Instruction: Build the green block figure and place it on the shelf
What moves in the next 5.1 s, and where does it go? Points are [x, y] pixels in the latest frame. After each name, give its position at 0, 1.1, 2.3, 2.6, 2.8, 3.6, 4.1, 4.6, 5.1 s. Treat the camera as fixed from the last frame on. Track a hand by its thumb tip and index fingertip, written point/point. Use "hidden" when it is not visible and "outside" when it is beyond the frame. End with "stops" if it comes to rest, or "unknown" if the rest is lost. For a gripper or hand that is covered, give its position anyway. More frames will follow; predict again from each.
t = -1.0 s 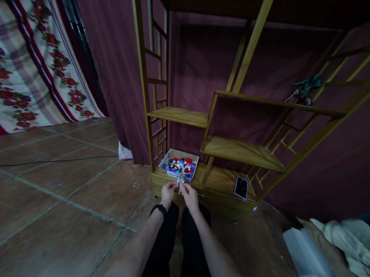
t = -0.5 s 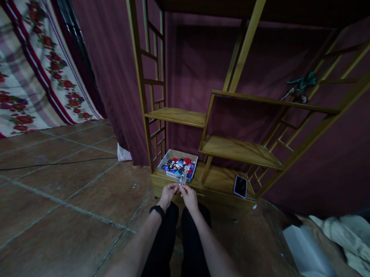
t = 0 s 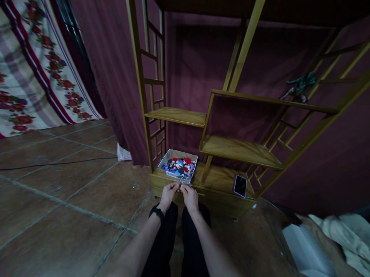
right hand: [182, 188]/[181, 188] [185, 186]/[183, 186] [187, 186]/[186, 183] [187, 184]/[186, 185] [188, 183]/[187, 185] [188, 185]/[188, 186] [189, 185]/[189, 187] [188, 186]/[187, 186] [185, 185]/[184, 184]

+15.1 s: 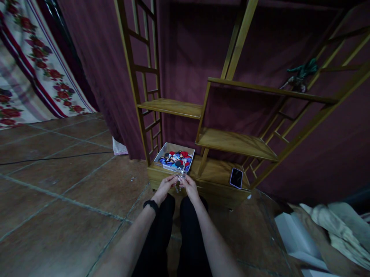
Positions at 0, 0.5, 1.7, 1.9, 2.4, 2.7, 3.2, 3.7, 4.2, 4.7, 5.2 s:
small gray block figure: [180, 178] [181, 180] [182, 179] [182, 178] [180, 175] stops
left hand: [178, 178]/[180, 178] [178, 178]/[179, 182] [178, 181]/[181, 179] [178, 181]/[180, 178] [176, 179]/[177, 175] [175, 179]/[175, 174] [174, 177]/[175, 174] [177, 179]/[177, 175] [177, 179]/[174, 175] [175, 179]/[170, 174] [177, 179]/[173, 175]
right hand: [183, 179]/[182, 173] [187, 176]/[183, 174] [183, 181]/[183, 173] [183, 181]/[183, 174] [186, 179]/[184, 177] [177, 184]/[176, 182] [183, 181]/[179, 181] [183, 181]/[180, 181] [181, 181]/[179, 180] [182, 184]/[180, 178] [185, 178]/[182, 179]

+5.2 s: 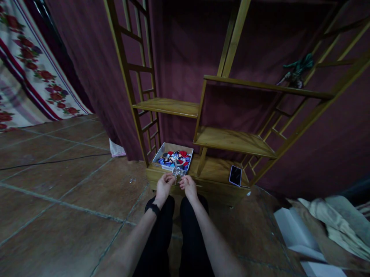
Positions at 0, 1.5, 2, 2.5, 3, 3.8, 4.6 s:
left hand: [176, 179]/[172, 175] [179, 186]/[178, 187] [172, 181]/[173, 184] [175, 178]/[175, 177] [174, 182]/[176, 178] [173, 178]/[174, 177] [175, 176]/[176, 179]
right hand: [184, 178]/[181, 179] [186, 186]/[183, 186] [180, 183]/[177, 182] [182, 176]/[180, 174] [183, 178]/[181, 175] [180, 179]/[179, 177] [180, 174]/[178, 178]

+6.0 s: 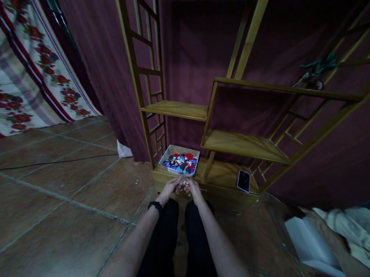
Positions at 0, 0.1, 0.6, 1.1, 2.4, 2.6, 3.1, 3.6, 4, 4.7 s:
small gray block figure: [184, 181] [184, 181] [184, 179] [184, 179] [182, 177] [181, 176] [181, 177] [180, 176] [179, 174] [182, 178]
right hand: [188, 180]/[183, 181] [187, 180]/[184, 180] [187, 180]/[186, 177] [188, 180]/[187, 177] [185, 181]/[185, 183] [184, 182]/[184, 181] [183, 182]/[182, 181] [179, 186]/[178, 184] [187, 179]/[185, 179] [185, 180]/[184, 182]

